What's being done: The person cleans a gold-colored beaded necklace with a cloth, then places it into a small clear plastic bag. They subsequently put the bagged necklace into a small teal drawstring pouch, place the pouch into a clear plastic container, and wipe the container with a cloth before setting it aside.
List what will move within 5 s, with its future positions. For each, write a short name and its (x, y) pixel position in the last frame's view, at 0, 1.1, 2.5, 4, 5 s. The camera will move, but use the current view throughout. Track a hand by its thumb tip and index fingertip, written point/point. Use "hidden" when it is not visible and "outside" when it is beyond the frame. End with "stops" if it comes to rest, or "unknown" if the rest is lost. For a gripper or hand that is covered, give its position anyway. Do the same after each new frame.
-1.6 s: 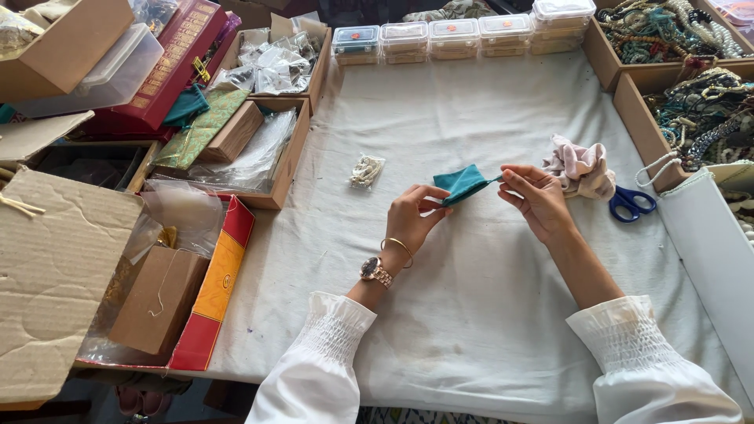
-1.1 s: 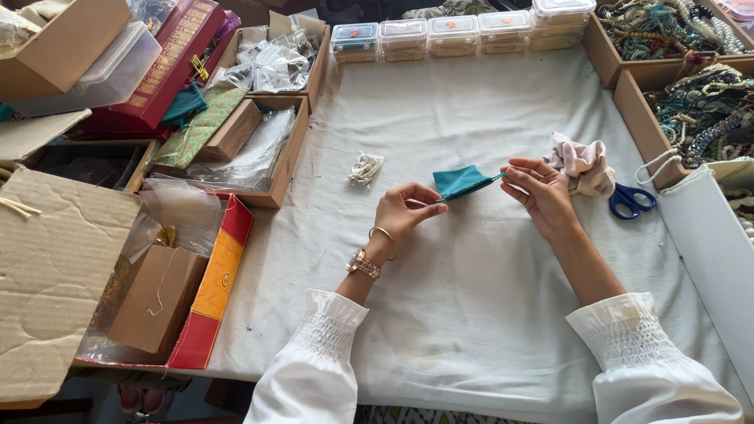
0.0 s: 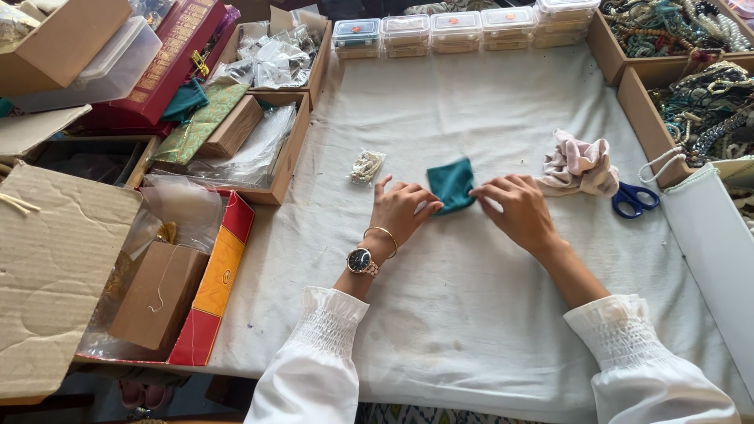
teal drawstring pouch: (451, 186) (445, 156) (440, 181) stops
small clear bag with gold beaded necklace: (366, 166) (366, 166) (387, 173) (458, 192) (494, 181)
left hand: (440, 207)/(434, 205) (431, 184)/(437, 180) (391, 184)/(369, 148) (439, 193)/(437, 162) (465, 230)/(461, 210)
right hand: (479, 206)/(471, 198) (474, 191)/(472, 187) (485, 194)/(476, 185) (476, 192)/(473, 182) (509, 172)/(506, 171)

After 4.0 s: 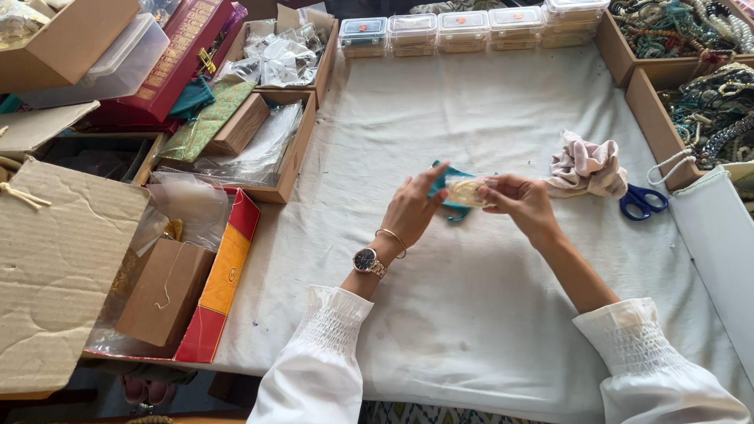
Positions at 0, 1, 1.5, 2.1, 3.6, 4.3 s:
small clear bag with gold beaded necklace: (467, 191) (503, 181) (503, 183) (474, 196) (484, 204) (473, 201)
left hand: (447, 192)/(446, 161) (473, 229)/(469, 209) (465, 209)/(462, 203) (455, 211)/(453, 204) (457, 211)/(456, 200) (448, 193)/(443, 186)
right hand: (485, 191)/(481, 182) (517, 172)/(515, 171) (516, 174)/(512, 172) (492, 194)/(485, 183) (486, 215)/(474, 198) (480, 213)/(480, 164)

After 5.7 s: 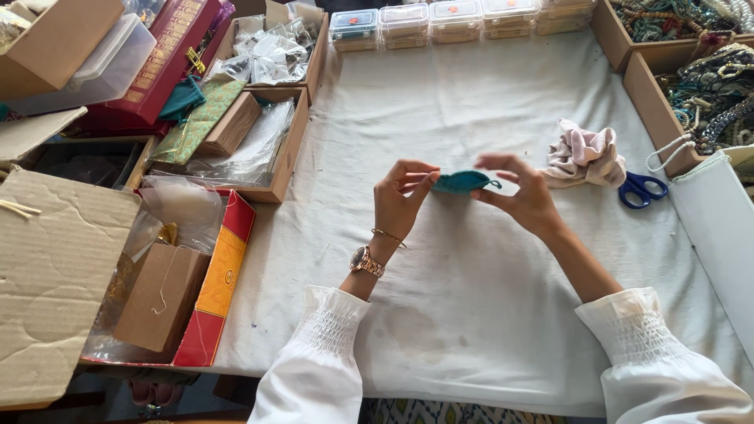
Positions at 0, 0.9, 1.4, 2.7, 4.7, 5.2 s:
teal drawstring pouch: (461, 181) (468, 196) (460, 205) (372, 172) (389, 171) (389, 171)
left hand: (437, 174)/(431, 168) (459, 197)/(456, 197) (458, 192)/(451, 194) (435, 209)/(397, 160) outside outside
right hand: (477, 190)/(484, 156) (491, 176)/(487, 176) (476, 191)/(474, 188) (554, 181)/(568, 154) unknown

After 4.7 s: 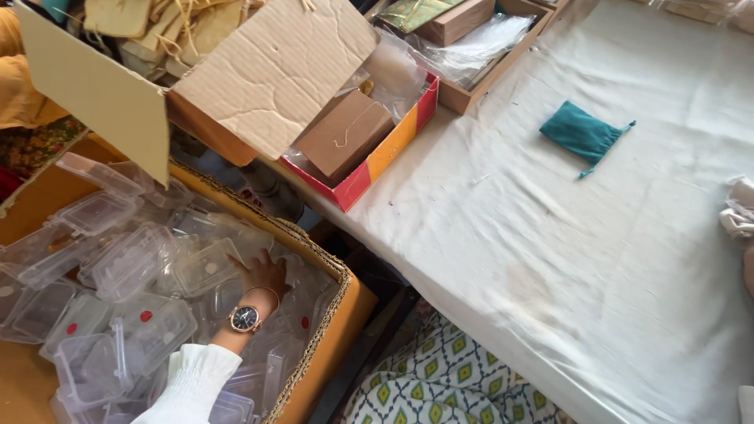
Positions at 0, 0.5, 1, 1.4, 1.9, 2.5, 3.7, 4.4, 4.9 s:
pale pink cloth: hidden hidden outside (745, 225) (748, 224) outside (688, 209) (658, 220) (660, 223)
clear hinged plastic container: (210, 267) (245, 232) (392, 222) (506, 241) (511, 242) (580, 249) (692, 213) stops
left hand: (288, 288)/(278, 265) (221, 211)/(219, 194) (412, 271)/(414, 219) (507, 311)/(553, 284) (512, 293)/(545, 256) (549, 309)/(581, 242) (655, 265)/(676, 190) (646, 255)/(675, 190) (653, 268)/(674, 190)

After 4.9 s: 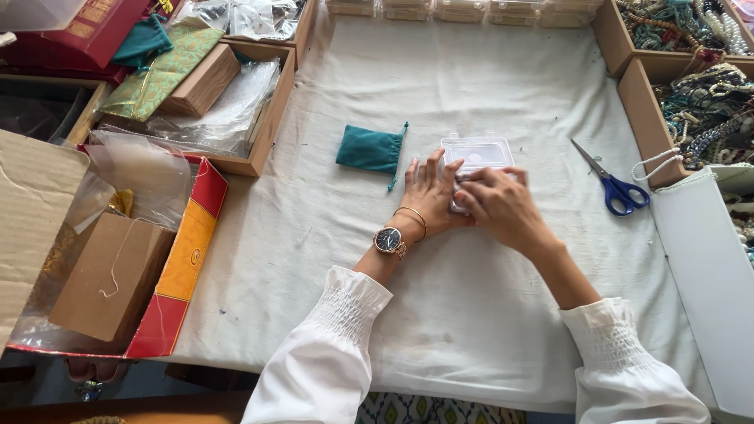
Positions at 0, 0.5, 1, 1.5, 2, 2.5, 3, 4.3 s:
pale pink cloth: (461, 196) (485, 190) (455, 203) (459, 190) (485, 188) (457, 188) (488, 183) (592, 158)
left hand: (476, 225)/(458, 156) (480, 219)/(458, 158) (467, 216)/(460, 159) (463, 212)/(452, 153) (468, 215)/(456, 156) (457, 210)/(456, 156) (464, 213)/(452, 158) (476, 216)/(450, 146)
right hand: (461, 196)/(461, 189) (492, 194)/(488, 193) (460, 199)/(460, 190) (456, 197)/(457, 184) (462, 205)/(487, 193) (448, 209)/(452, 197) (456, 208)/(485, 186) (508, 167)/(526, 141)

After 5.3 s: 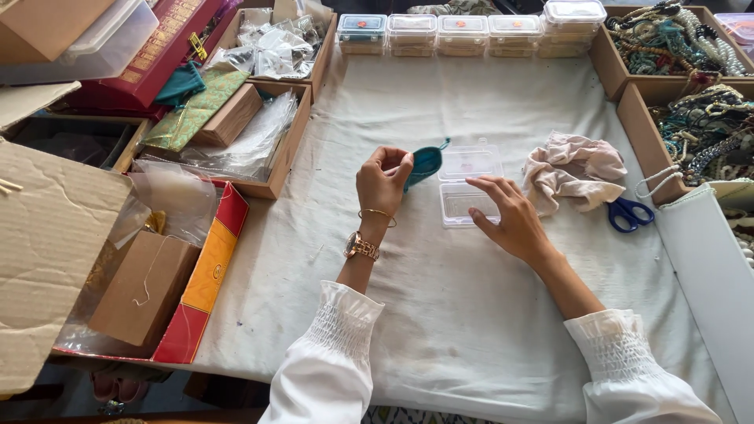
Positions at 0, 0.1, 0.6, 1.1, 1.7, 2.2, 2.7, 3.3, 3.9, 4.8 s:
teal drawstring pouch: (422, 166) (431, 171) (473, 177) (474, 186) (472, 200) (474, 201) (483, 195) (480, 180) (474, 195) (473, 201)
clear hinged plastic container: (471, 186) (471, 203) (471, 203) (471, 203) (471, 203) (471, 203) (471, 203) (474, 180) stops
left hand: (411, 154)/(407, 156) (422, 159)/(419, 157) (453, 176)/(458, 159) (465, 183)/(463, 180) (452, 190)/(465, 183) (467, 191)/(449, 169) (471, 186)/(453, 155) (472, 220)/(448, 153) (472, 226)/(455, 160) (463, 202)/(461, 184)
right hand: (469, 210)/(470, 178) (465, 211)/(471, 175) (489, 188)/(487, 182) (494, 183)/(497, 180) (494, 196)/(494, 185) (505, 191)/(498, 187) (494, 192)/(493, 172) (503, 185)/(504, 163) (497, 197)/(496, 180) (488, 199)/(491, 188)

